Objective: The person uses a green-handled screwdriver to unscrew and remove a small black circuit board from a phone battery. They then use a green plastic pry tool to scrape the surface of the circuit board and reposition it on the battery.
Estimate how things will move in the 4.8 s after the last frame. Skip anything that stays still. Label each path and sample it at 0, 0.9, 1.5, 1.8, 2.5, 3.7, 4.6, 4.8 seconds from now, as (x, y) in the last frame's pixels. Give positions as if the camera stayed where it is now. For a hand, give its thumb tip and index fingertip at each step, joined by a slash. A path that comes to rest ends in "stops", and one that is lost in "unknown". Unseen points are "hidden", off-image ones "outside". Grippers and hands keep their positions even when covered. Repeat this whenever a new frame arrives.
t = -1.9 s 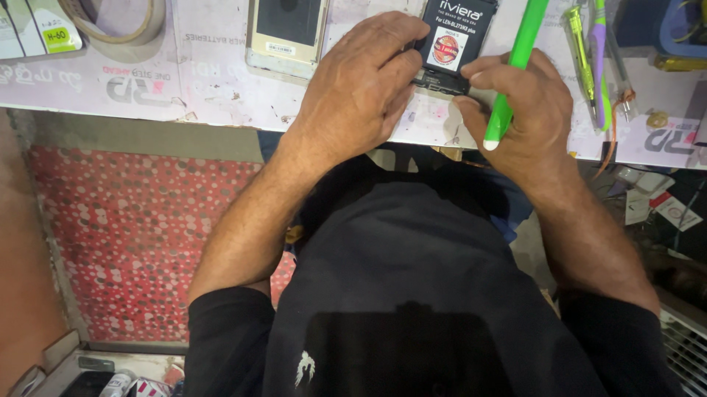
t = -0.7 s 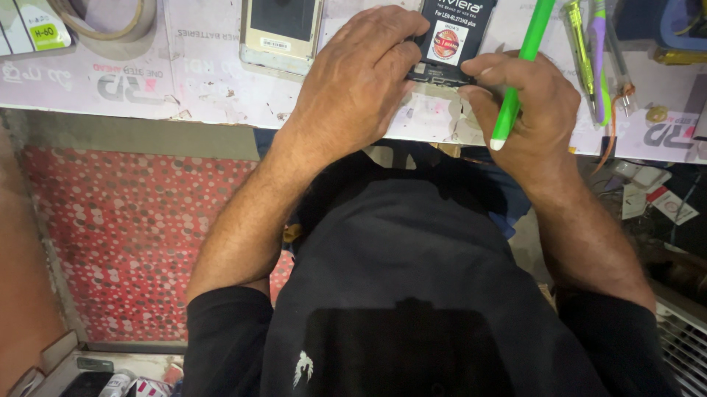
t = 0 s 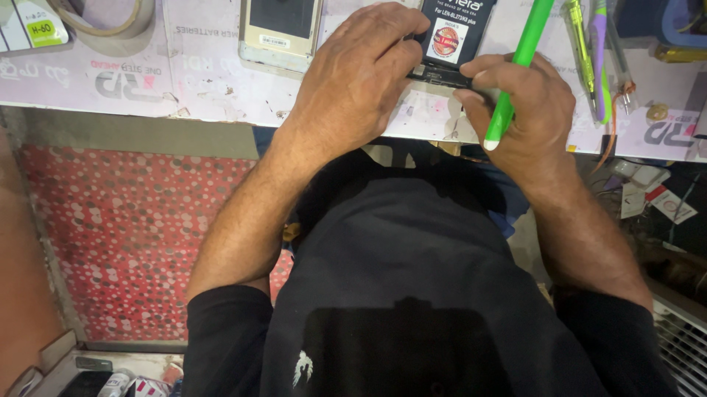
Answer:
green utility knife: (520, 63) (520, 66) (535, 60) (530, 59) (531, 57) (548, 47) (591, 34) (592, 29)
small black circuit board: (441, 76) (441, 81) (440, 83) (440, 83) (441, 84) (452, 75) (470, 67) (471, 65)
left hand: (408, 68)/(414, 57) (403, 76)/(407, 68) (406, 80)/(400, 76) (406, 84)/(404, 77) (403, 84)/(424, 60) (419, 88)/(418, 69) (423, 77)/(439, 50) (422, 76)/(441, 45)
right hand: (459, 90)/(491, 81) (456, 93)/(484, 86) (457, 98)/(495, 82) (454, 97)/(489, 75) (461, 94)/(488, 76) (480, 80)/(508, 68) (508, 79)/(557, 48) (511, 67)/(560, 35)

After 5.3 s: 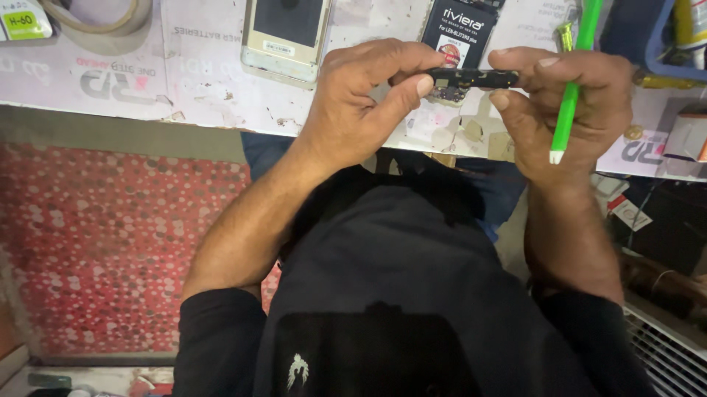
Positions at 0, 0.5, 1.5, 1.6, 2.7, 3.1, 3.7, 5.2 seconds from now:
green utility knife: (577, 68) (492, 100) (583, 70) (578, 69) (562, 100) (557, 99) (573, 80) (586, 66)
small black circuit board: (471, 78) (442, 36) (464, 90) (463, 88) (449, 96) (444, 96) (452, 94) (466, 87)
left hand: (425, 82)/(435, 64) (397, 52)/(398, 32) (421, 83)/(431, 63) (422, 84)/(431, 65) (437, 102)/(431, 63) (437, 101)/(432, 72) (439, 101)/(436, 83) (421, 87)/(438, 64)
right hand: (504, 94)/(552, 66) (468, 127)/(464, 122) (485, 109)/(546, 83) (487, 103)/(545, 82) (456, 118)/(504, 118) (455, 122)/(498, 117) (495, 105)/(545, 87) (516, 82)/(564, 60)

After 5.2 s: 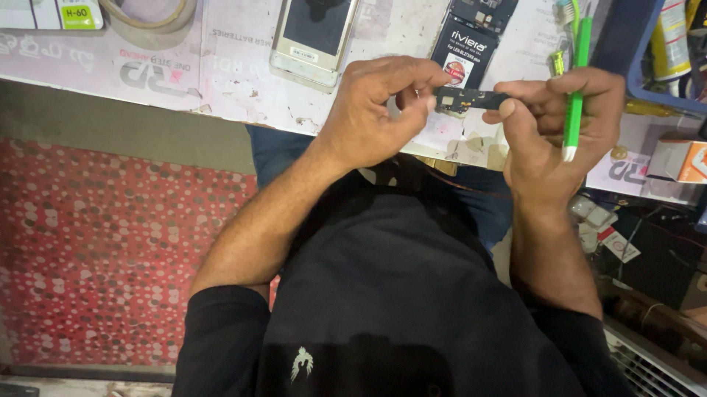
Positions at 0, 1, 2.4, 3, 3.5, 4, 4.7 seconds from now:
green utility knife: (578, 86) (479, 182) (475, 179) (498, 191) (497, 192) (518, 195) (525, 189)
small black circuit board: (471, 99) (476, 95) (476, 101) (472, 104) (471, 102) (467, 103) (455, 69)
left hand: (431, 97)/(446, 76) (441, 103)/(460, 72) (434, 103)/(456, 80) (435, 111)/(450, 82) (434, 109)/(449, 83) (434, 111)/(447, 83) (425, 89)/(426, 57)
right hand: (516, 98)/(559, 80) (469, 184)/(480, 184) (462, 181)/(474, 176) (479, 200)/(500, 191) (484, 194)/(503, 190) (502, 197)/(528, 194) (516, 181)/(536, 175)

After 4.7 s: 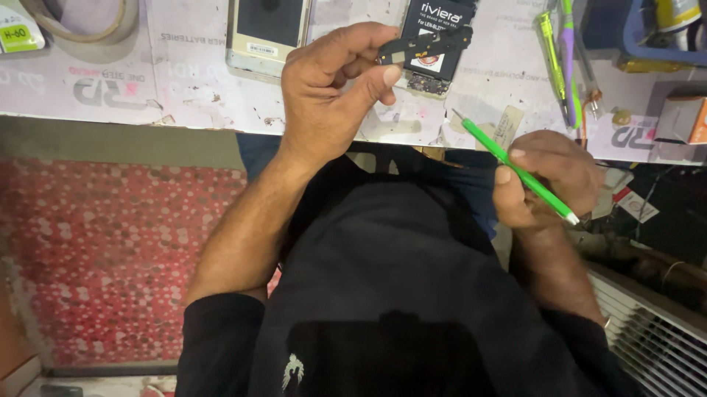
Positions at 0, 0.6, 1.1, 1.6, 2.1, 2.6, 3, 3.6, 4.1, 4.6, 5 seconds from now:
green utility knife: (515, 168) (560, 88) (570, 64) (554, 81) (531, 118) (527, 116) (525, 116) (525, 117) (525, 118) (528, 117) (516, 120)
small black circuit board: (425, 45) (432, 62) (429, 59) (428, 57) (423, 47) (423, 49) (427, 57) (422, 54) (425, 55) stops
right hand: (505, 160)/(526, 152) (549, 116)/(555, 92) (553, 110)/(560, 79) (567, 136)/(558, 91) (548, 129)/(516, 115) (541, 111)/(517, 110) (540, 116)/(516, 112) (540, 109)/(513, 106) (541, 112)/(514, 106) (544, 115)/(519, 109) (533, 130)/(508, 115)

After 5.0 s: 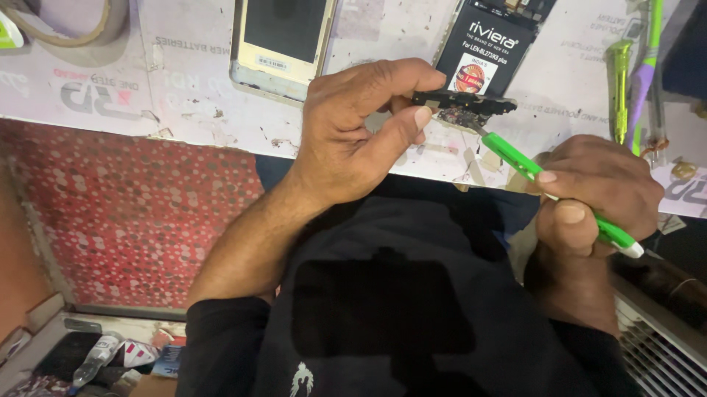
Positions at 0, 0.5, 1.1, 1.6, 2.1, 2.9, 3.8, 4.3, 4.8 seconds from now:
green utility knife: (555, 189) (552, 184) (552, 182) (552, 181) (553, 183) (500, 172) (590, 71) (555, 115) (529, 115)
small black circuit board: (464, 103) (463, 99) (463, 95) (462, 100) (462, 92) (458, 74) (469, 109) (468, 123) (460, 117)
left hand: (419, 111)/(433, 79) (419, 111)/(433, 75) (421, 105)/(438, 68) (420, 104)/(435, 76) (422, 102)/(432, 67) (419, 92)/(423, 56) (436, 117)/(460, 90) (406, 101)/(441, 59) (392, 81)/(393, 39)
right hand: (573, 210)/(547, 176) (564, 191)/(541, 168) (568, 188)/(547, 165) (566, 183)/(544, 165) (566, 185)/(545, 164) (509, 176)/(495, 153) (522, 105)/(567, 73) (477, 145)/(516, 125) (470, 128)/(498, 126)

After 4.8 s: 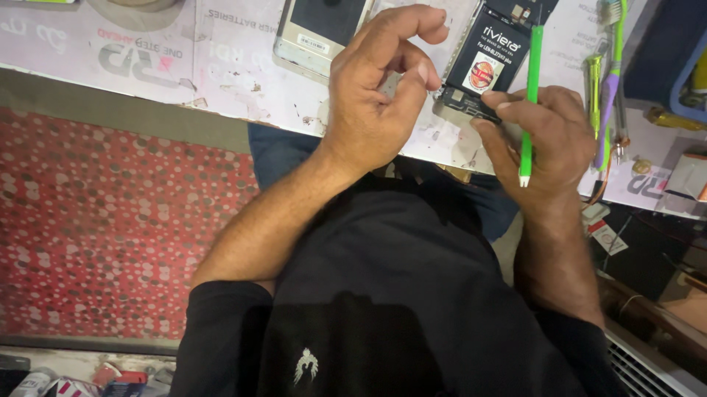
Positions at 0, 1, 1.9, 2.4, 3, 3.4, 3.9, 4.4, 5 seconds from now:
green utility knife: (531, 101) (528, 107) (557, 100) (563, 99) (567, 102) (563, 116) (573, 106) stops
small black circuit board: (472, 105) (468, 104) (485, 102) (488, 106) (491, 94) (493, 109) (504, 102) stops
left hand: (418, 68)/(430, 25) (414, 70)/(423, 21) (416, 75)/(428, 22) (419, 70)/(436, 23) (436, 95)/(462, 68) (453, 111)/(477, 90) (466, 107)/(487, 85) (473, 106)/(490, 81) (467, 119)/(484, 89)
right hand: (477, 117)/(507, 108) (476, 115)/(505, 108) (491, 116)/(529, 99) (499, 119)/(535, 103) (498, 117)/(541, 106) (494, 124)/(537, 130) (513, 117)/(543, 120) (513, 109)/(543, 116) (505, 115)/(544, 121)

